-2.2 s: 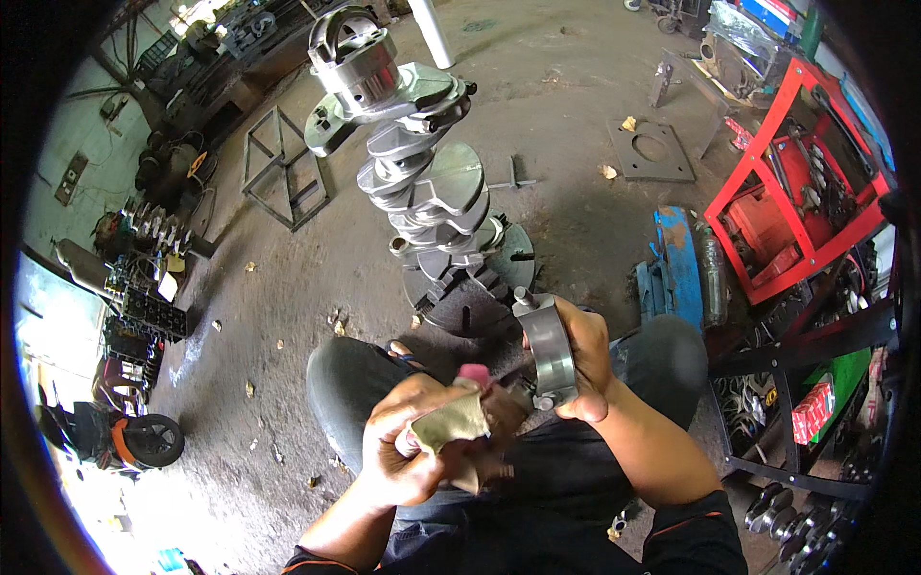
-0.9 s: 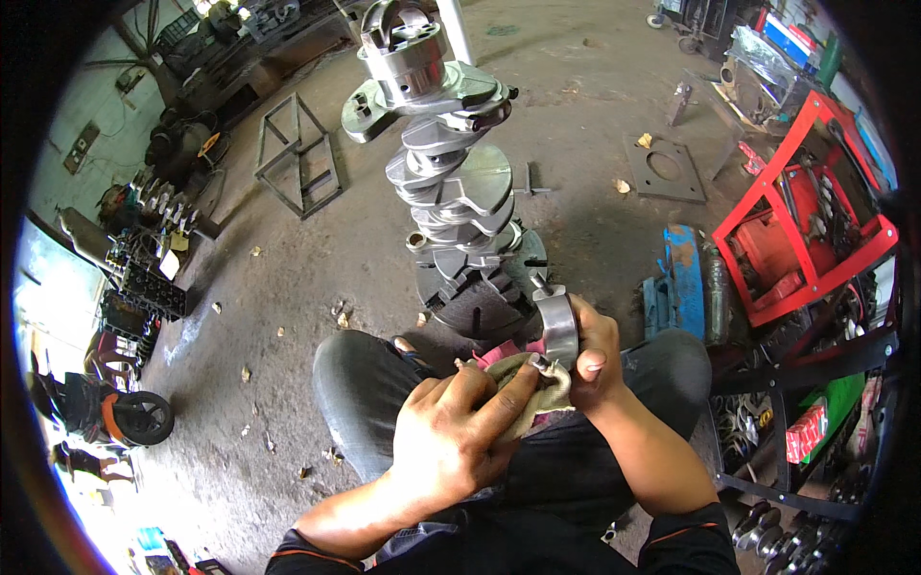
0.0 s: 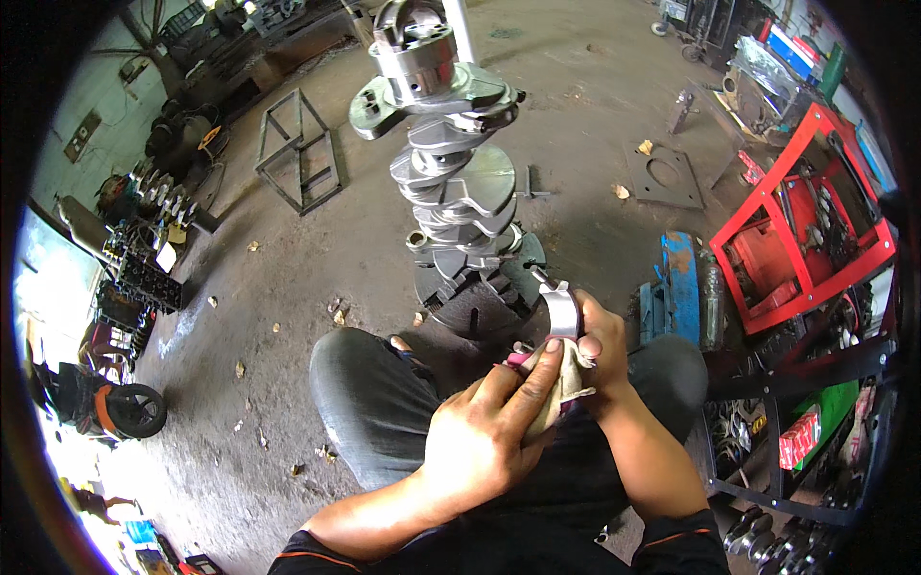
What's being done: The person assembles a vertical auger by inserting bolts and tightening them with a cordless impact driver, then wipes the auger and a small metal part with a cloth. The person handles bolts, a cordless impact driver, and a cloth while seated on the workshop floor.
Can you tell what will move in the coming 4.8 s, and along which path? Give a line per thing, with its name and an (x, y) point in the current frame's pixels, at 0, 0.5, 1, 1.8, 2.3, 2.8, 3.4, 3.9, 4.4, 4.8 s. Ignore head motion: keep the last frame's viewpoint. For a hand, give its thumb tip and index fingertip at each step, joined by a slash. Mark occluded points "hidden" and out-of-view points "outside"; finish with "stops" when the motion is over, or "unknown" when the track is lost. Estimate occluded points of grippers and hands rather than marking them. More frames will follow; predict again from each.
curved metal bearing cap with bolts: (561, 315) (572, 318) (559, 343) (546, 386) (543, 418) (583, 397) (567, 417) (571, 427) (577, 417) (574, 412)
beige cloth with pink trim: (553, 385) (500, 394) (499, 388) (468, 371) (466, 391) (283, 360) (335, 408) stops
left hand: (547, 430)/(553, 347) (492, 422)/(497, 371) (473, 417)/(493, 370) (457, 400)/(471, 348) (498, 451)/(503, 392) (330, 384)/(290, 349) (490, 462)/(521, 414) (494, 458)/(480, 383) (520, 444)/(506, 402) (506, 436)/(528, 413)
right hand: (562, 337)/(555, 307) (641, 330)/(550, 320) (645, 341)/(534, 347) (580, 383)/(508, 383) (614, 361)/(478, 414) (633, 351)/(550, 411) (649, 356)/(515, 428) (643, 366)/(536, 457) (657, 338)/(522, 436) (650, 343)/(512, 427)

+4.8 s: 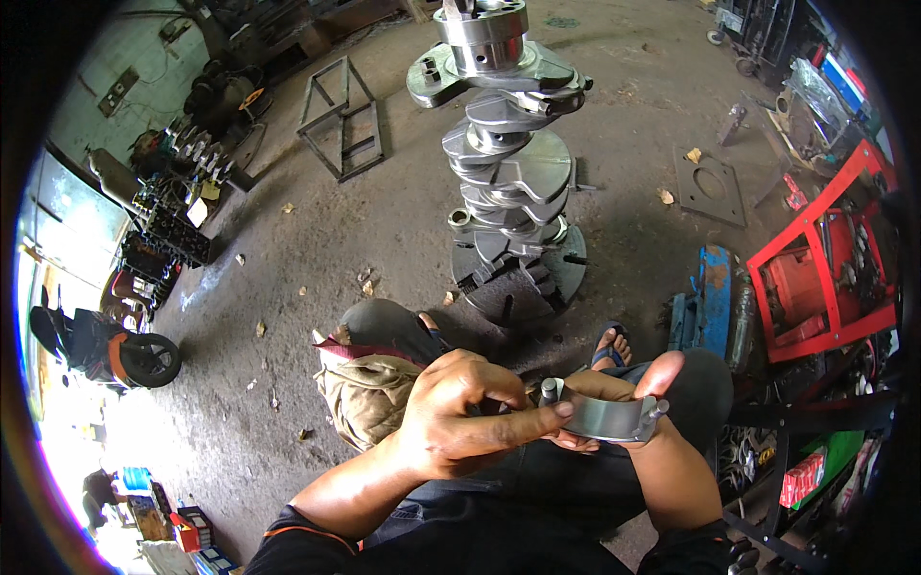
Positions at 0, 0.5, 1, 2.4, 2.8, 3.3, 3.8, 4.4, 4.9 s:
curved metal bearing cap with bolts: (603, 418) (606, 418) (584, 415) (582, 400) (580, 418) (588, 414) (586, 411) (574, 386) (579, 380)
left hand: (533, 435)/(564, 415) (523, 436)/(546, 418) (538, 421)/(521, 388) (520, 465)/(533, 414) (555, 571)/(598, 442) (574, 538)/(618, 422) (566, 558)/(617, 437) (541, 422)/(551, 334) (539, 419)/(570, 350)
right hand: (689, 358)/(538, 425) (680, 365)/(549, 434) (663, 393)/(533, 425) (672, 369)/(534, 402) (580, 447)/(551, 394) (582, 419)/(561, 397) (568, 419)/(563, 397) (648, 399)/(535, 366) (657, 389)/(536, 358)

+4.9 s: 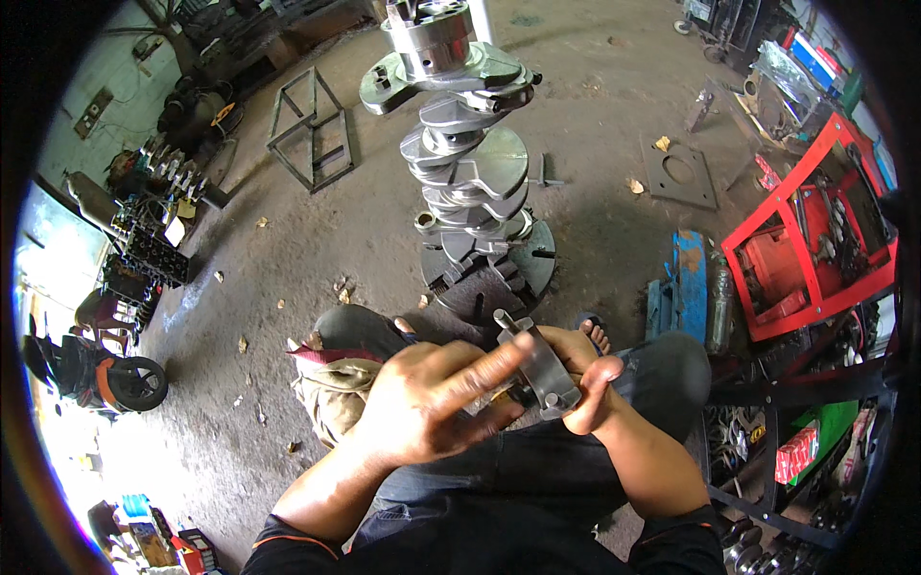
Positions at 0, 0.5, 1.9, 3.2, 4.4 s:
curved metal bearing cap with bolts: (544, 369) (545, 376) (528, 335) (535, 385) (552, 357)
left hand: (509, 411)/(529, 340) (545, 516)/(561, 395) (546, 366)/(525, 351) (513, 533)/(557, 436) (510, 390)/(541, 330)
right hand: (620, 373)/(502, 351) (630, 391)/(510, 361) (583, 310)/(509, 353) (513, 467)/(516, 375) (554, 431)/(522, 351)

